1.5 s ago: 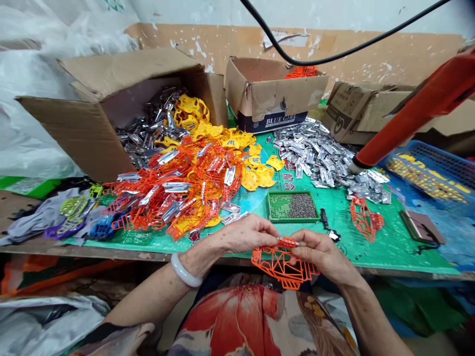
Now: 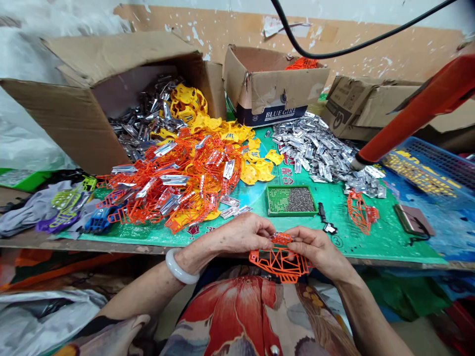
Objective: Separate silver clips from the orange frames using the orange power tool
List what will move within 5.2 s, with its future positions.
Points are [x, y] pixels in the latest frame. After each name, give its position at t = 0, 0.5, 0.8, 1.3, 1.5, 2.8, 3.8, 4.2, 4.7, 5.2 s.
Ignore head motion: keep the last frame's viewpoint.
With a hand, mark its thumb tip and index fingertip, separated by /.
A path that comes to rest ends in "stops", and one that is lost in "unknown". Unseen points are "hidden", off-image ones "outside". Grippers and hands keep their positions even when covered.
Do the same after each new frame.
left hand: [272, 249]/[278, 247] [274, 240]/[278, 246] [270, 240]/[276, 245] [270, 237]/[274, 242] [272, 238]/[273, 243] [273, 239]/[277, 243] [274, 239]/[276, 245] [278, 242]/[273, 244] [276, 237]/[272, 242] [281, 238]/[273, 244]
right hand: [287, 245]/[281, 241] [287, 243]/[280, 237] [286, 241]/[281, 232] [287, 239]/[286, 229] [287, 242]/[287, 231] [290, 242]/[291, 246] stops

